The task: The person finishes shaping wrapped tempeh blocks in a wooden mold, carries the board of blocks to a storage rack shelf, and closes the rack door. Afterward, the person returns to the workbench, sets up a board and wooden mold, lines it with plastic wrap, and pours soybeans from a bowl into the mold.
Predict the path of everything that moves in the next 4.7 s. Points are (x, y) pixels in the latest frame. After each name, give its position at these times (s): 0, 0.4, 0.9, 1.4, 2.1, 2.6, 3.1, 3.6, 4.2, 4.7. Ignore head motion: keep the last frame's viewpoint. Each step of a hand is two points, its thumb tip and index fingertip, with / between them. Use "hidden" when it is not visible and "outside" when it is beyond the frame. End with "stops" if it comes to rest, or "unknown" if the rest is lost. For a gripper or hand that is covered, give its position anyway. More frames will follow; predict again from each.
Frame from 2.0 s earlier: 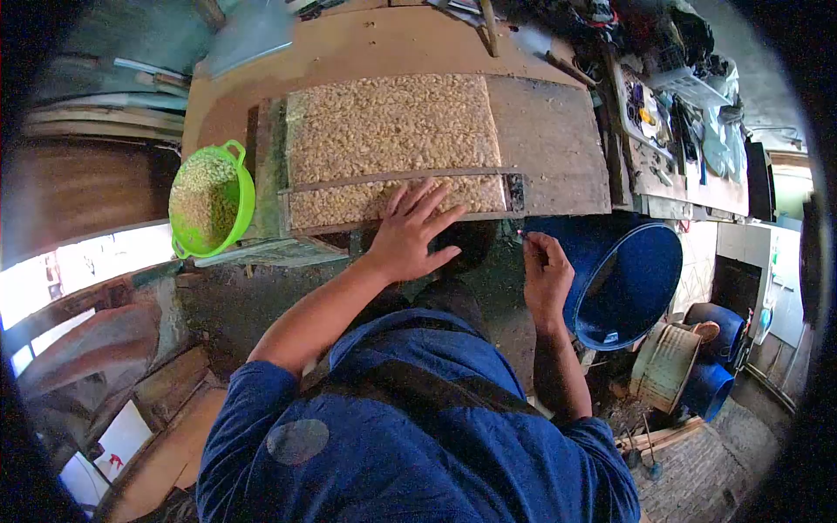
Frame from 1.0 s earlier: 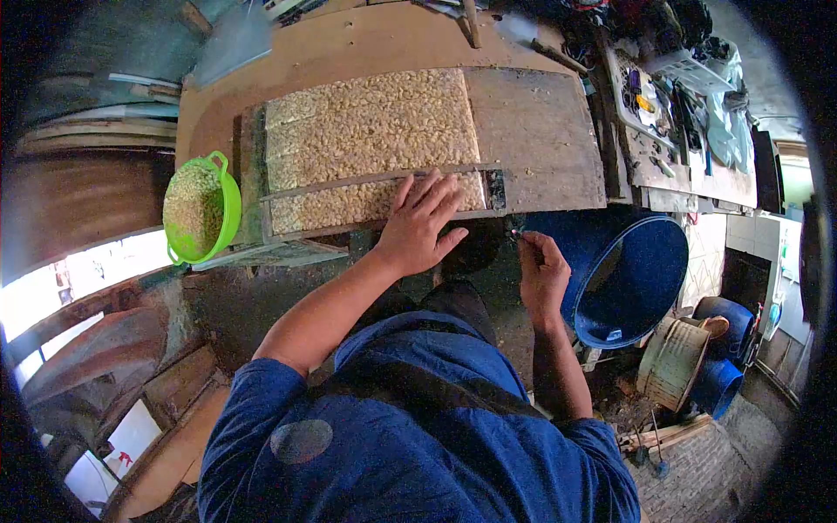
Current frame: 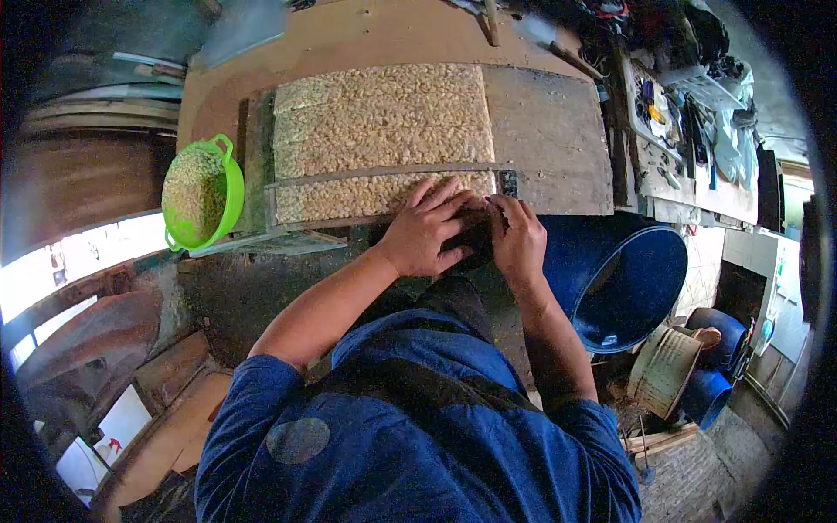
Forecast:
small metal piercing pin: (487, 200) (507, 200) (489, 202) (460, 202) (443, 208) (360, 205) (347, 207) (315, 213) (305, 210) (298, 209)
left hand: (460, 253)/(464, 224) (473, 253)/(475, 212) (447, 253)/(446, 215) (427, 257)/(426, 220) (379, 252)/(379, 212) (342, 257)/(340, 220) (321, 258)/(319, 222) (308, 259)/(306, 224) (297, 265)/(290, 224) (294, 264)/(284, 224)
right hand: (497, 210)/(496, 198) (517, 212)/(519, 204) (497, 209)/(500, 200) (465, 212)/(466, 203) (448, 215)/(451, 208) (367, 209)/(368, 201) (353, 213)/(356, 206) (320, 216)/(321, 209) (311, 215)/(312, 206) (289, 218)/(287, 211)

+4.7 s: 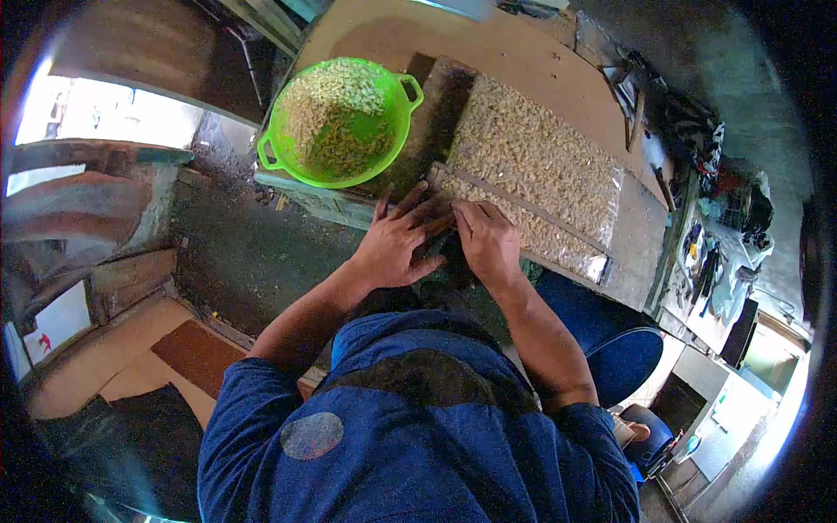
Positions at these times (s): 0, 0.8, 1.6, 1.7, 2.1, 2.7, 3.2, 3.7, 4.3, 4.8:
small metal piercing pin: (480, 212) (473, 204) (606, 270) (606, 266) (614, 268) (612, 308) (625, 304) (665, 300) (659, 296) hidden
left hand: (439, 260)/(452, 216) (435, 264)/(442, 219) (567, 299)/(582, 266) (563, 299)/(570, 267) (565, 299)/(581, 264) (592, 319)/(615, 288) (479, 242)/(464, 200) (459, 293)/(453, 255) (419, 301)/(402, 272) (413, 297)/(396, 268)
right hand: (459, 213)/(460, 205) (481, 214)/(483, 204) (609, 281)/(613, 276) (607, 275)/(611, 269) (614, 277)/(618, 271) (614, 316)/(617, 312) (627, 309)/(628, 306) (662, 303)/(661, 302) (660, 297)/(659, 296) (665, 307)/(666, 305)

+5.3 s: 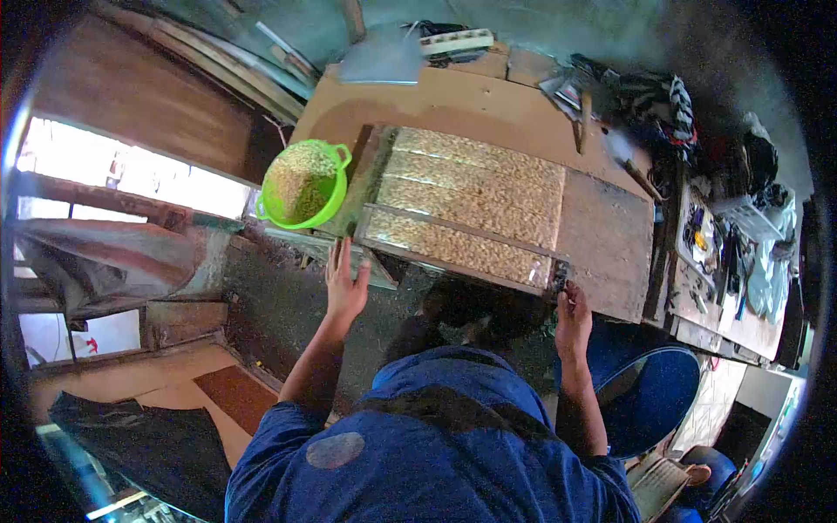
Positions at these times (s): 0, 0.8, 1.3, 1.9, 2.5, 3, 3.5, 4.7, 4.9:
rectangular wooden mold frame: (460, 251) (456, 247) (442, 288) (446, 278) (441, 286) (482, 311) (587, 246) (565, 123) (492, 94)
left hand: (367, 262)/(346, 236) (356, 250)/(336, 222) (349, 288)/(334, 260) (357, 275)/(341, 248) (343, 266)/(339, 249) (392, 272)/(386, 237) (384, 292)/(383, 270) (329, 231)/(279, 222) (326, 225)/(276, 218)
right hand: (564, 294)/(568, 285) (566, 300)/(573, 288) (538, 337)/(545, 326) (544, 319)/(553, 306) (531, 332)/(543, 323) (529, 332)/(537, 318) (598, 267)/(609, 267) (584, 127)/(587, 116) (516, 86)/(519, 79)

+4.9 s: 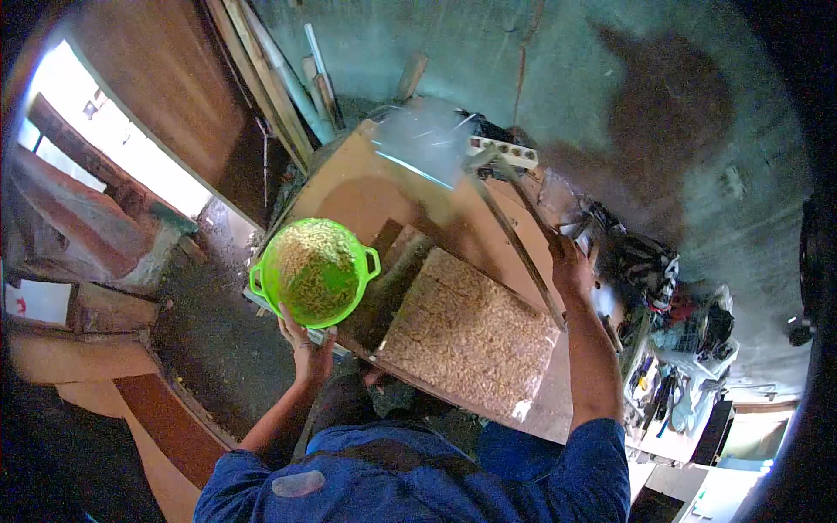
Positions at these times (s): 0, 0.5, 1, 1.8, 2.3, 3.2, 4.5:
rectangular wooden mold frame: (526, 235) (482, 201) (491, 213) (499, 220) stops
green plastic colander of soybeans: (314, 272) (327, 231) (339, 203) stops
left hand: (332, 329)/(277, 304) (339, 283)/(288, 257) (346, 267)/(313, 236) (354, 338)/(366, 329) (356, 357)/(364, 342) (352, 375)/(350, 368) (477, 501)/(476, 504)
right hand: (556, 247)/(560, 237) (512, 205)/(513, 204) (524, 226)/(528, 212) (549, 464)/(556, 460) (532, 435)/(549, 422) (499, 469)/(500, 469) (471, 494)/(479, 489)

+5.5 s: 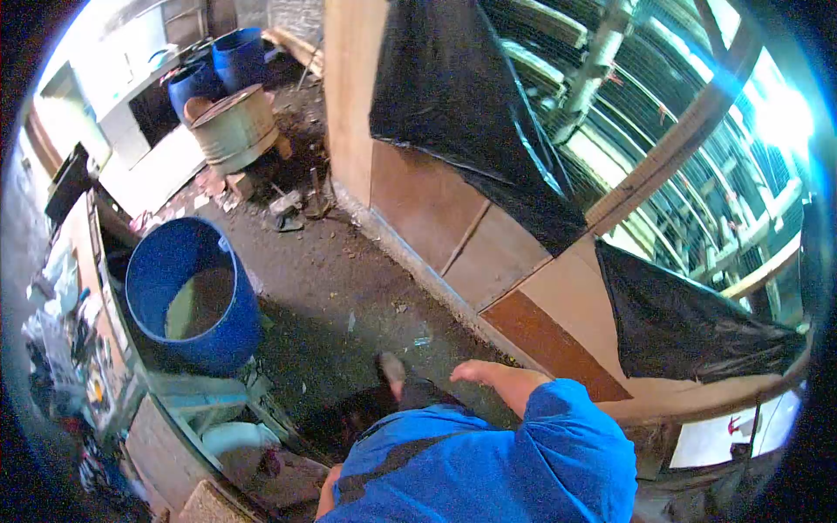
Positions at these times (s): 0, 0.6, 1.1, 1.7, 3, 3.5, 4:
wood and wire mesh rack door: (680, 314) (665, 285) (669, 289) (670, 340) (675, 466) stops
left hand: (347, 459)/(342, 453) (354, 426)/(348, 423) (353, 388)/(348, 391) (332, 389)/(331, 398) (338, 389)/(330, 390) (357, 364)/(357, 372) (326, 437)/(329, 449)
right hand: (451, 383)/(452, 384) (595, 245)/(603, 243) (594, 236)/(595, 241) (570, 333)/(593, 322) (479, 506)/(480, 506) (505, 412)/(508, 418) (504, 370)/(506, 371)

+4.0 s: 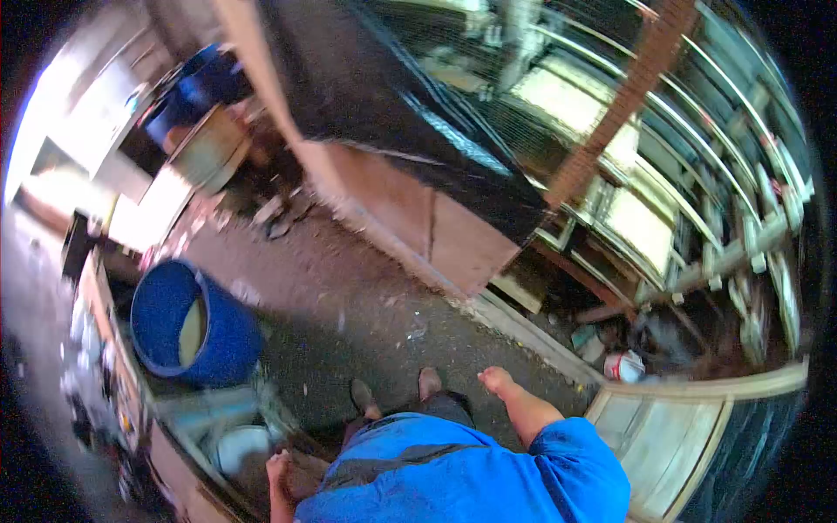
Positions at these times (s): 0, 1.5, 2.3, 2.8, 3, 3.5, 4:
left hand: (284, 448)/(289, 459) outside outside outside outside outside outside
right hand: (477, 378)/(483, 377) (283, 382)/(297, 377) (183, 460)/(193, 461) (185, 461)/(192, 464) (185, 462)/(192, 462) (181, 466)/(193, 470) (189, 461)/(196, 466)

